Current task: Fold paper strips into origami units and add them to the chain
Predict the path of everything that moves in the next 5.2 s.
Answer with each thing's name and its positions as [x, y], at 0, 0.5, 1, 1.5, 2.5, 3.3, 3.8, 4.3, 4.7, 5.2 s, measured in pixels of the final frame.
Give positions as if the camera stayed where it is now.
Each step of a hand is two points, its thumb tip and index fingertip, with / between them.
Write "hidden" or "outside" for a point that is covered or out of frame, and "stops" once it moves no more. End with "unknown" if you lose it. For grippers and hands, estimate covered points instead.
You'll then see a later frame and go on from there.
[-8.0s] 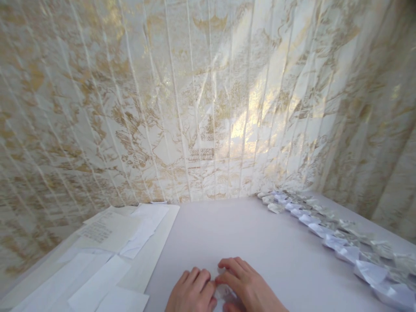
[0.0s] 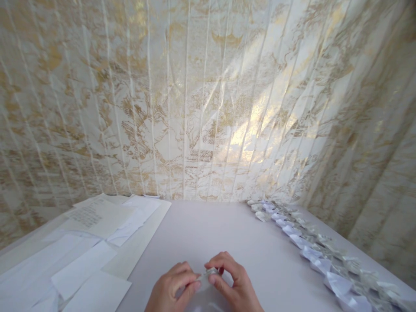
small folded printed paper origami unit: [205, 278] [205, 275] [200, 273] [202, 274] [203, 284] [205, 289] [209, 285] [207, 289] [202, 280] [207, 275]
left hand: [200, 280]/[200, 296] [200, 284]/[198, 265] [198, 284]/[198, 268] [199, 273]/[193, 282] [200, 273]/[188, 284] unknown
right hand: [210, 275]/[206, 275] [219, 270]/[211, 276] [210, 278]/[205, 274] [209, 272]/[212, 278] [208, 275]/[215, 276] [204, 281]/[210, 290] [207, 277]/[211, 285] [203, 280]/[210, 293] [208, 276]/[201, 277] [211, 269]/[211, 280]

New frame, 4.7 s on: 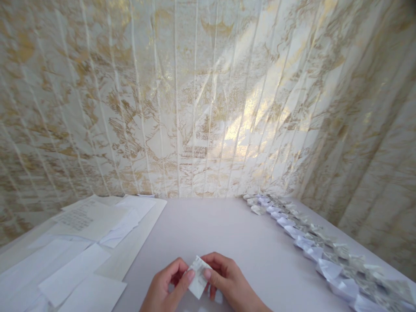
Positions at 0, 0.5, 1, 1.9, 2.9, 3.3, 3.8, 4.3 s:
left hand: [196, 269]/[189, 288] [196, 267]/[192, 289] [199, 271]/[202, 270] [196, 266]/[206, 285] [202, 280]/[204, 290] [202, 278]/[204, 289] [195, 271]/[204, 267] [200, 278]/[201, 267]
right hand: [204, 272]/[198, 273] [207, 265]/[208, 276] [200, 294]/[194, 274] [203, 271]/[211, 280] [203, 273]/[201, 268] [202, 276]/[197, 269] [207, 263]/[197, 261] [199, 283]/[189, 268]

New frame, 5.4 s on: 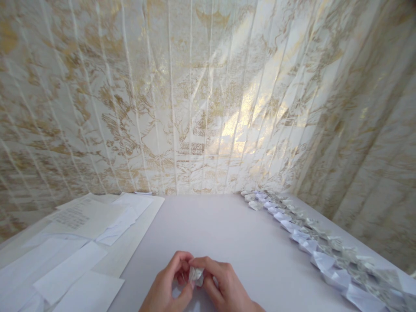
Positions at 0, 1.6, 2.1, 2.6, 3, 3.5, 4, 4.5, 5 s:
small folded printed paper origami unit: [196, 276] [198, 280] [198, 282] [199, 269] [195, 266] [192, 270] [194, 270] [196, 268] [196, 273]
right hand: [204, 277]/[187, 270] [199, 264]/[205, 276] [197, 270]/[205, 281] [205, 258]/[201, 269] [201, 261]/[207, 279] [199, 268]/[198, 274] [197, 275]/[195, 268] [201, 265]/[200, 269] [199, 267]/[205, 265]

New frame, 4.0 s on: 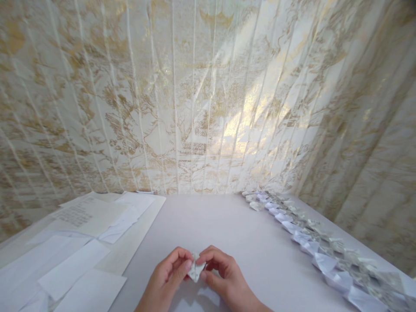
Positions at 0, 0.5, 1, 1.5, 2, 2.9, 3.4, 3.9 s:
small folded printed paper origami unit: [196, 270] [198, 267] [197, 272] [198, 275] [200, 280] [193, 265] [196, 270] [196, 273]
left hand: [192, 258]/[193, 267] [196, 268]/[189, 275] [193, 265]/[188, 273] [194, 266]/[189, 274] [200, 273]/[194, 274] [192, 258]/[195, 270] [197, 264]/[194, 282] [198, 265]/[196, 283]
right hand: [199, 274]/[197, 267] [202, 264]/[202, 269] [201, 266]/[207, 264] [198, 273]/[200, 268] [200, 270]/[203, 262] [202, 279]/[194, 269] [198, 276]/[198, 284] [201, 269]/[204, 273]

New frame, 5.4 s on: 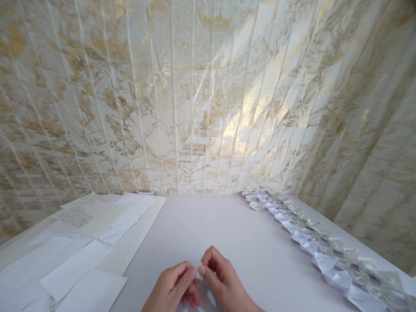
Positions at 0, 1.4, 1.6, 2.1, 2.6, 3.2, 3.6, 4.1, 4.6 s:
small folded printed paper origami unit: [198, 273] [199, 267] [198, 267] [197, 270] [196, 274] [195, 257] [199, 263] [196, 267] [195, 269]
left hand: [198, 266]/[197, 290] [196, 265]/[193, 291] [193, 262]/[198, 268] [197, 270]/[192, 266] [194, 270]/[192, 279] [185, 253]/[182, 257] [189, 261]/[187, 261] [195, 270]/[194, 279] [198, 266]/[198, 278]
right hand: [200, 266]/[207, 274] [198, 267]/[211, 282] [197, 268]/[211, 279] [202, 266]/[204, 268] [197, 270]/[196, 278] [205, 251]/[207, 259] [198, 272]/[201, 263] [200, 275]/[199, 265] [201, 269]/[204, 272]

